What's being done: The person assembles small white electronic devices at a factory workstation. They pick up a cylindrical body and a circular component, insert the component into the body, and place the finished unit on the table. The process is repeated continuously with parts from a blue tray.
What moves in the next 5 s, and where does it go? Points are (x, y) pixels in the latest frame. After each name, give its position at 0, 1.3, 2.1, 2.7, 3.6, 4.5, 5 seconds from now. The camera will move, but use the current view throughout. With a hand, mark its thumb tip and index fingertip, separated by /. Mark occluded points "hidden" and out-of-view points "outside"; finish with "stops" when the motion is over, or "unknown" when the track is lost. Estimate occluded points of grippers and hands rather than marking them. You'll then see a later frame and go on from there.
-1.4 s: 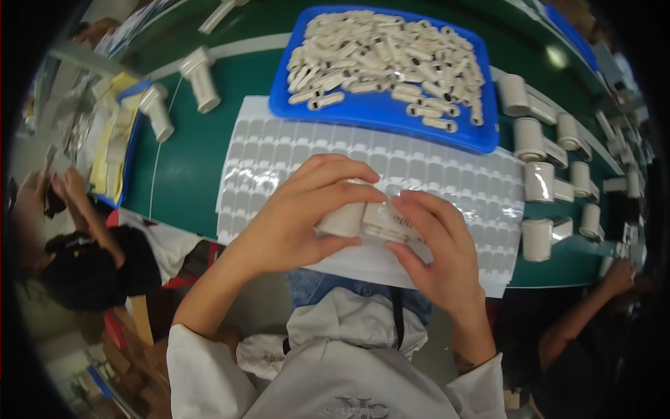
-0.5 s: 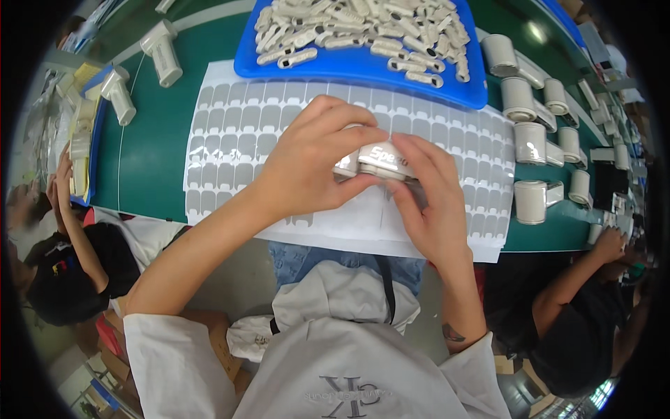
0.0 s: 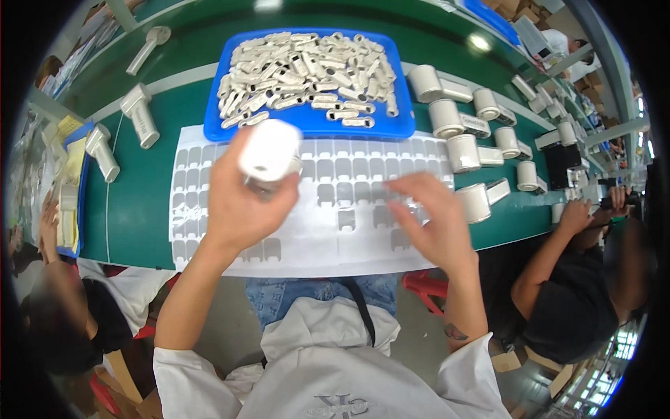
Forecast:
white handheld fan: (270, 159) (336, 209) (335, 213) (337, 213) (338, 213) (340, 216) (121, 165)
gray base sticker: hidden hidden (364, 230) (361, 229) (361, 229) (365, 228) (79, 196)
left hand: (293, 173)/(284, 146) (379, 222)/(371, 207) (377, 233)/(366, 203) (386, 236)/(366, 203) (380, 229)/(366, 202) (370, 235)/(367, 213) (90, 165)/(90, 151)
right hand: (393, 210)/(389, 185) (393, 226)/(391, 213) (367, 243)/(391, 170) (367, 241)/(392, 166) (366, 239)/(394, 165) (378, 227)/(381, 184) unknown

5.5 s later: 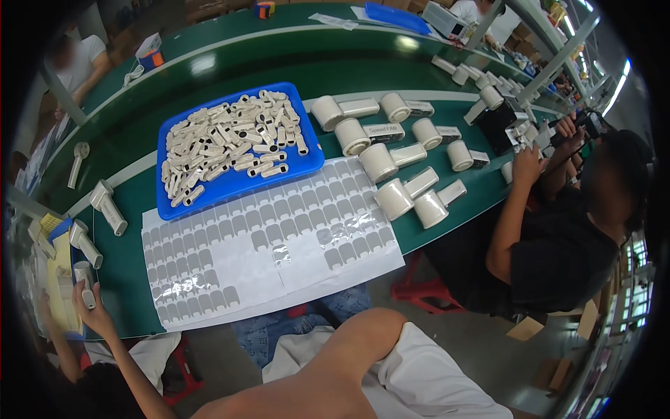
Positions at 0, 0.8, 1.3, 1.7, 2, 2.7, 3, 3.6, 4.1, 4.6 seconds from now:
white handheld fan: (439, 203) (395, 199) (436, 195) (434, 195) (255, 256) (208, 253) stops
white fan control panel cover: hidden hidden hidden hidden hidden hidden (169, 180) (211, 232) (245, 249) (254, 273)
left hand: (92, 286)/(81, 282) (102, 288)/(100, 290) (100, 286)/(103, 287) (112, 286)/(116, 288) (175, 214)/(173, 211) (199, 182)/(196, 178) (173, 172)/(168, 170) (219, 259)/(199, 234) (243, 273)/(223, 254) (252, 307)/(236, 283)

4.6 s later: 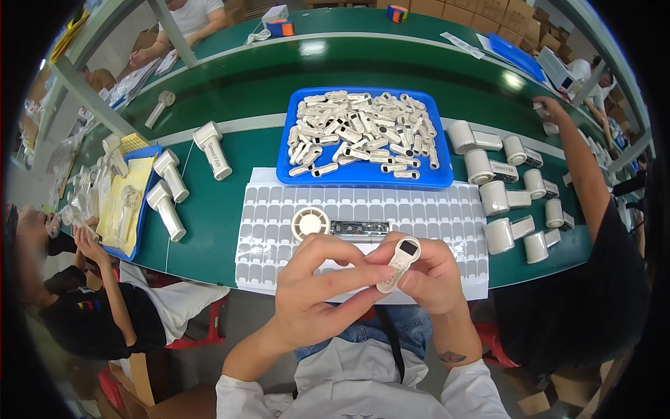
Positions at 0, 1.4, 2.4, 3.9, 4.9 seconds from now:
white handheld fan: (339, 226) (338, 227) (354, 252) (231, 232) (254, 249)
white fan control panel cover: (399, 264) (355, 222) (364, 257) (217, 221) hidden
left hand: (373, 294)/(385, 268) (342, 239)/(345, 215) (345, 267)/(344, 250) (241, 232)/(231, 214) (290, 243)/(274, 227)
right hand: (393, 280)/(370, 254) (364, 232)/(356, 219) (369, 265)/(358, 228) (422, 255)/(417, 234) (407, 258)/(403, 242)

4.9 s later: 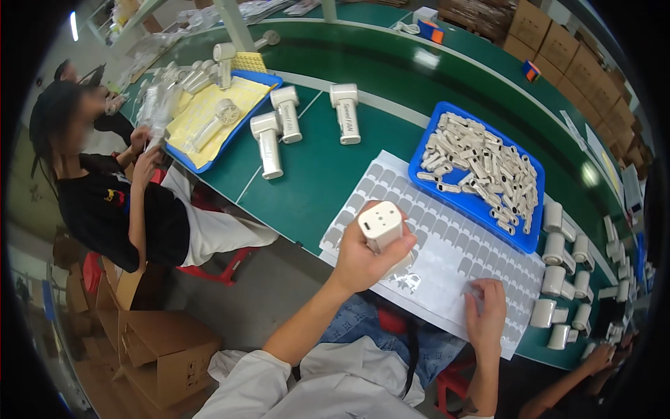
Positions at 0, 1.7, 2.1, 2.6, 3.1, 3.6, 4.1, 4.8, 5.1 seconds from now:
white handheld fan: (383, 233) (451, 278) stops
left hand: (411, 241)/(403, 219) (468, 300)/(474, 276) stops
right hand: (472, 296)/(477, 280) (477, 294)/(503, 271) (467, 300)/(493, 277) (468, 300)/(492, 276) (468, 299)/(495, 276) stops

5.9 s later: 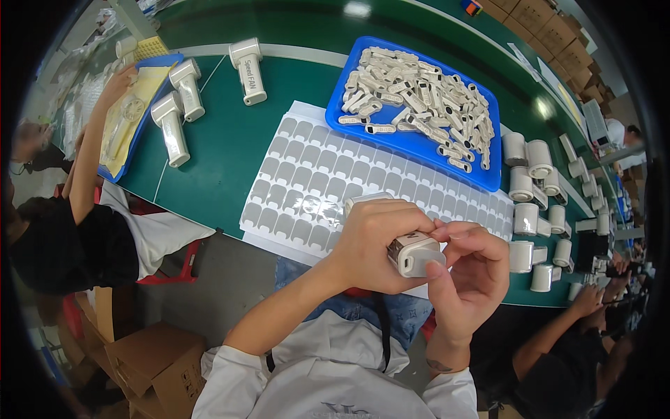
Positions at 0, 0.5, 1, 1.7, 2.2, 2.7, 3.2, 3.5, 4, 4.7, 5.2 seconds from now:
right hand: (421, 268)/(454, 238) (427, 277)/(471, 253) (425, 268)/(463, 234) (423, 268)/(461, 236) (422, 266)/(460, 237) (423, 264)/(461, 235) (422, 262)/(458, 236) (422, 262)/(458, 234) (425, 266)/(465, 239) (423, 263)/(464, 234) (422, 261)/(462, 233)

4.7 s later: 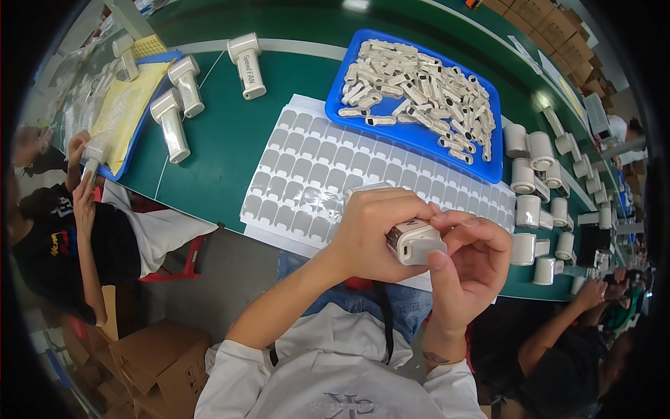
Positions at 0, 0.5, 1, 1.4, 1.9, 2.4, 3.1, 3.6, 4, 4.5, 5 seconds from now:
white handheld fan: (402, 234) (402, 233) (401, 234) (396, 237) (230, 65) (226, 60) (216, 91) stops
white handheld fan: (529, 248) (529, 248) (529, 248) (529, 248) (529, 248) (529, 248) (524, 250) (546, 256) (389, 212) (387, 202) (404, 208)
gray base sticker: (426, 250) (425, 248) (421, 248) (409, 246) (236, 66) hidden hidden hidden hidden hidden hidden
white fan control panel cover: hidden hidden hidden hidden hidden hidden hidden hidden hidden (421, 119) (428, 297)
left hand: (426, 253)/(427, 224) (426, 253)/(426, 224) (428, 252)/(427, 224) (414, 250)/(420, 231) (248, 81)/(246, 56) (223, 100)/(238, 69) (248, 127)/(249, 105) (317, 197)/(323, 166) (394, 253)/(390, 179) (366, 231)/(379, 174) (411, 310)/(429, 281)
right hand: (424, 255)/(465, 225) (422, 253)/(463, 224) (419, 251)/(457, 222) (453, 221)/(443, 205) (500, 263)/(503, 252) (511, 276)/(514, 265) (530, 272)/(539, 250) (522, 272)/(546, 239) (395, 237)/(399, 190) (422, 128)/(423, 118) (428, 313)/(435, 281)

